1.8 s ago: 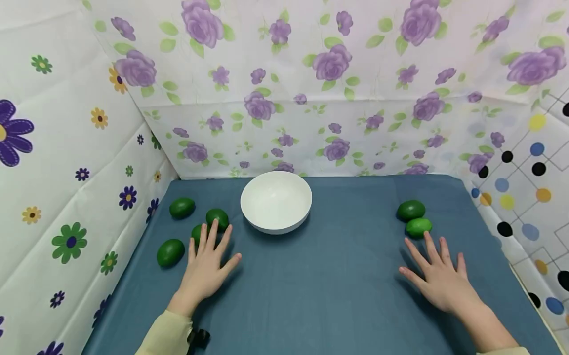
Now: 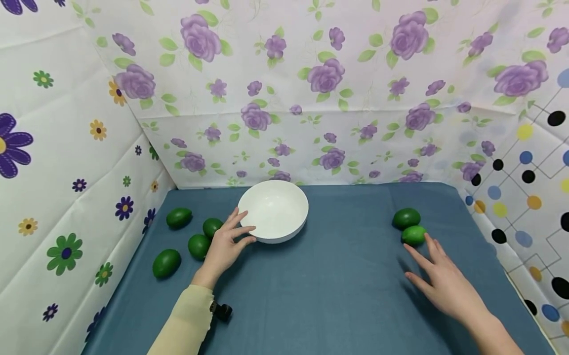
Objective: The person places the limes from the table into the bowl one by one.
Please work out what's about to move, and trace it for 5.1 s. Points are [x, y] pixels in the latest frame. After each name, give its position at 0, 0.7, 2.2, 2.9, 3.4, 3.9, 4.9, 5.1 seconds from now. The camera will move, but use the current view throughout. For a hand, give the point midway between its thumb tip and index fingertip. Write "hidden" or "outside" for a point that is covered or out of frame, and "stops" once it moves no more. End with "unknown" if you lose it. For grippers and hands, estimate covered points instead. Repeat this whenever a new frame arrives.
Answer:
white bowl: [273, 211] [273, 211] [301, 226] [309, 230] stops
left hand: [254, 232] [254, 234] [275, 247] [284, 251] stops
right hand: [397, 257] [396, 263] [393, 263] [391, 260] [392, 258] [391, 249] [388, 240] [388, 240]

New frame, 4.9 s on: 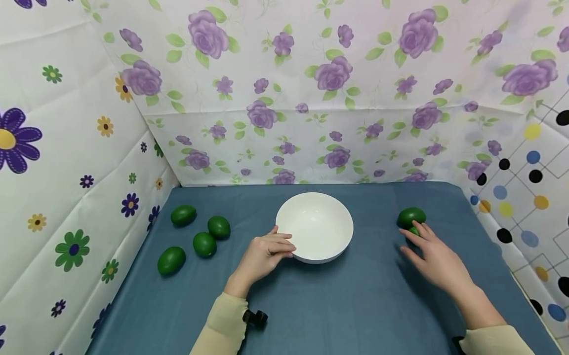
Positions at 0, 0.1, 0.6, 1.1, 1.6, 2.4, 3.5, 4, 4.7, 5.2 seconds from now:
right hand: [394, 239] [394, 239] [396, 237] [400, 232] [399, 227] [398, 220] [397, 216] stops

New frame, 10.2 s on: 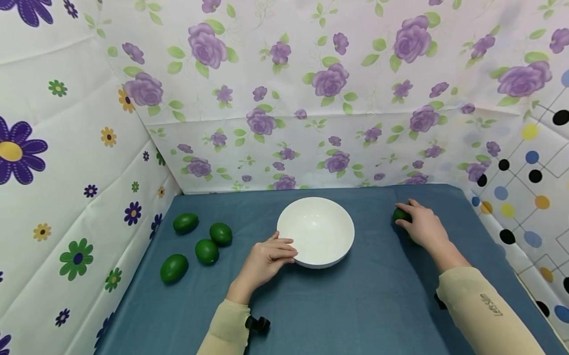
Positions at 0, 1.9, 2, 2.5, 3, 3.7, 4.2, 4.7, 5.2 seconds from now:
dark green lime: [405, 216] [390, 214] [388, 214] [378, 215] [369, 215] [356, 217] [347, 220] [339, 225] [325, 236]
right hand: [390, 212] [374, 212] [373, 213] [363, 214] [354, 215] [343, 218] [334, 223] [327, 229] [313, 239]

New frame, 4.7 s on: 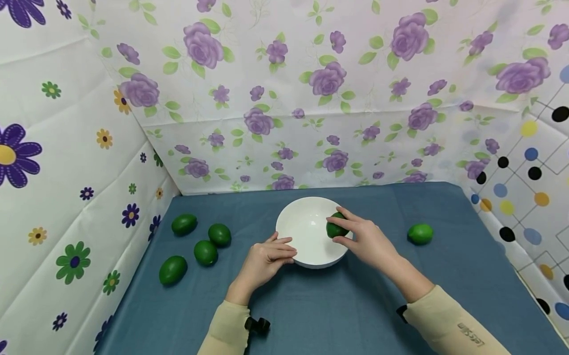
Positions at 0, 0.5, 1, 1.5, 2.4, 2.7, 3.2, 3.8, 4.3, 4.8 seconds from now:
dark green lime: [338, 225] [324, 236] [320, 239] [316, 240] stops
right hand: [325, 229] [312, 239] [308, 242] [303, 242] [302, 244] [301, 244] [301, 244] [301, 244] [302, 240] [310, 234]

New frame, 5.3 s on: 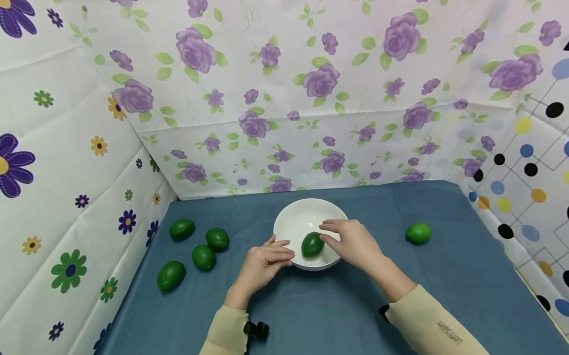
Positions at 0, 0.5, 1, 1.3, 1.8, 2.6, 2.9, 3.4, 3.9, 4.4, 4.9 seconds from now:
right hand: [316, 231] [329, 231] [343, 232] [350, 233] [361, 232] [383, 231] [394, 231] [402, 231] stops

